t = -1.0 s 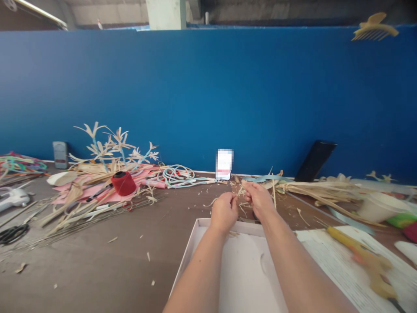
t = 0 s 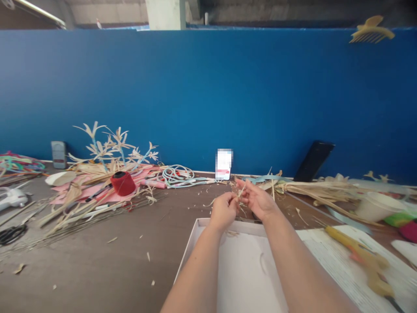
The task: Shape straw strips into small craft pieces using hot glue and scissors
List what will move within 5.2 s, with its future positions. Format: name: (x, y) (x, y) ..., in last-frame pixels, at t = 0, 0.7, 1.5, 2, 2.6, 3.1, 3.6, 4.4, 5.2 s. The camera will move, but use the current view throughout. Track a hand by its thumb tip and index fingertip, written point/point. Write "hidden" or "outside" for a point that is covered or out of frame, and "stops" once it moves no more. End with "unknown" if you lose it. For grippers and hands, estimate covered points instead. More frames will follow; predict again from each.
small straw craft piece: (239, 194) (240, 193) (239, 192) (239, 192) (239, 192) (241, 192) (240, 192) (241, 193) (232, 187)
left hand: (237, 198)/(240, 202) (237, 197)/(238, 202) (234, 197)/(238, 200) (235, 197)/(238, 200) (235, 197)/(238, 199) (236, 197)/(239, 198) (235, 197)/(238, 198) (236, 199)/(238, 201) (230, 192)/(234, 193)
right hand: (246, 179)/(239, 180) (244, 184)/(242, 184) (242, 183)/(245, 184) (242, 183)/(246, 185) (242, 182)/(246, 186) (242, 182)/(247, 189) (242, 181)/(245, 189) (241, 180)/(248, 192) (243, 178)/(237, 181)

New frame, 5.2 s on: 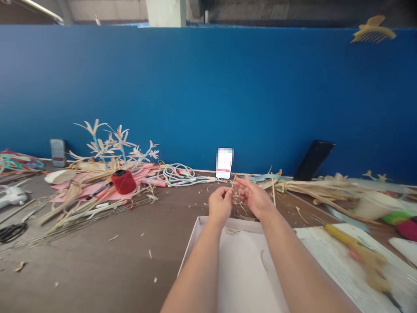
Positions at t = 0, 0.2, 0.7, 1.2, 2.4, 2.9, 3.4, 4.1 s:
right hand: (244, 176)/(238, 179) (240, 181)/(235, 180) (236, 184)/(231, 183) (236, 185)/(233, 184) (241, 181)/(240, 181) (240, 180)/(243, 185) stops

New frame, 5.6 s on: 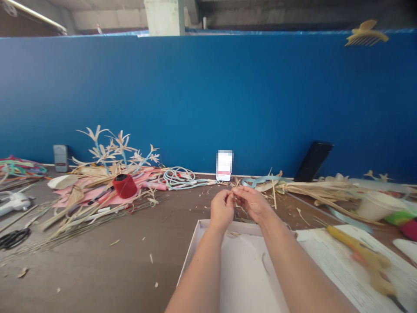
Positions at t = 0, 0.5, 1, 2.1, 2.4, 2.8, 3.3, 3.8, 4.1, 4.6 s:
left hand: (232, 195)/(235, 198) (232, 195)/(236, 197) (233, 196)/(236, 197) (230, 193)/(233, 194) (232, 195)/(235, 196) (234, 196)/(238, 199) (220, 192)/(221, 185) (234, 196)/(235, 191) (233, 197)/(235, 196) (235, 198)/(238, 198)
right hand: (234, 189)/(234, 190) (233, 189)/(234, 191) (233, 189)/(234, 191) (234, 189)/(232, 185) (237, 188)/(237, 185) (237, 187)/(239, 188) (237, 188)/(239, 190) (234, 191)/(234, 193) (233, 193)/(235, 194) (237, 195)/(240, 199)

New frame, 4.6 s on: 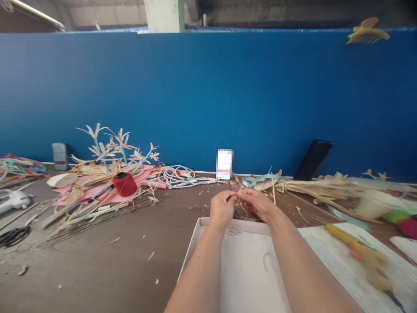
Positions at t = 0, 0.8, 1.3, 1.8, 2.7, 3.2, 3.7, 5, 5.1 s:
right hand: (237, 193)/(240, 197) (237, 187)/(233, 188) (236, 187)/(237, 193) (233, 188)/(236, 193) (236, 185)/(233, 188) (237, 186)/(234, 189) (237, 185)/(235, 190) (246, 174)/(244, 174) (246, 176)/(244, 175)

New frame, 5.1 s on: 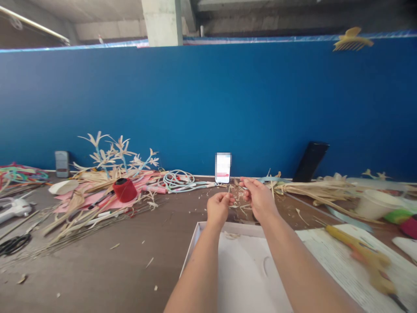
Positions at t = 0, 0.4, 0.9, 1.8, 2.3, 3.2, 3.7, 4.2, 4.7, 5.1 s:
small straw craft piece: (229, 191) (224, 188) (224, 191) (223, 190) (221, 188) (232, 192) (232, 192) (231, 192) (237, 196) (233, 192)
short curved straw strip: (264, 264) (264, 264) (264, 264) (264, 264) (240, 195) (237, 194) (236, 194) (234, 194) (239, 195) (240, 194)
left hand: (230, 194)/(233, 196) (226, 189)/(229, 190) (225, 187)/(227, 187) (224, 191)/(227, 190) (223, 190)/(224, 189) (233, 194)/(234, 195) (235, 194)/(234, 194) (232, 194)/(232, 193) (238, 198)/(241, 195) (232, 195)/(231, 193)
right hand: (244, 179)/(241, 178) (247, 186)/(247, 185) (227, 210)/(224, 202) (279, 260)/(268, 260) (241, 198)/(243, 195) (240, 194)/(238, 191) (238, 195)/(236, 193) (237, 196)/(235, 195) (241, 194)/(238, 195) (243, 193)/(241, 193)

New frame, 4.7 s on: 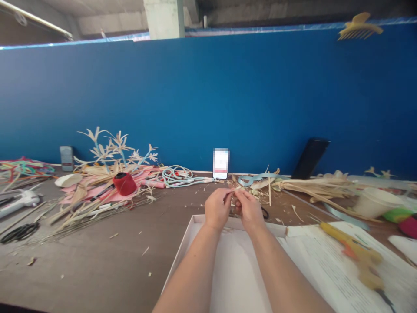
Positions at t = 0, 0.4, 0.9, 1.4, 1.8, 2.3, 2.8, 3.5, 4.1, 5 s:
left hand: (231, 194)/(235, 191) (226, 190)/(226, 188) (232, 192)/(231, 192) (233, 195)/(233, 196) (233, 196)/(234, 196) (232, 196)/(233, 197) (230, 190)/(231, 190) (235, 194)/(234, 192) (235, 195)/(235, 192) (235, 195)/(233, 196)

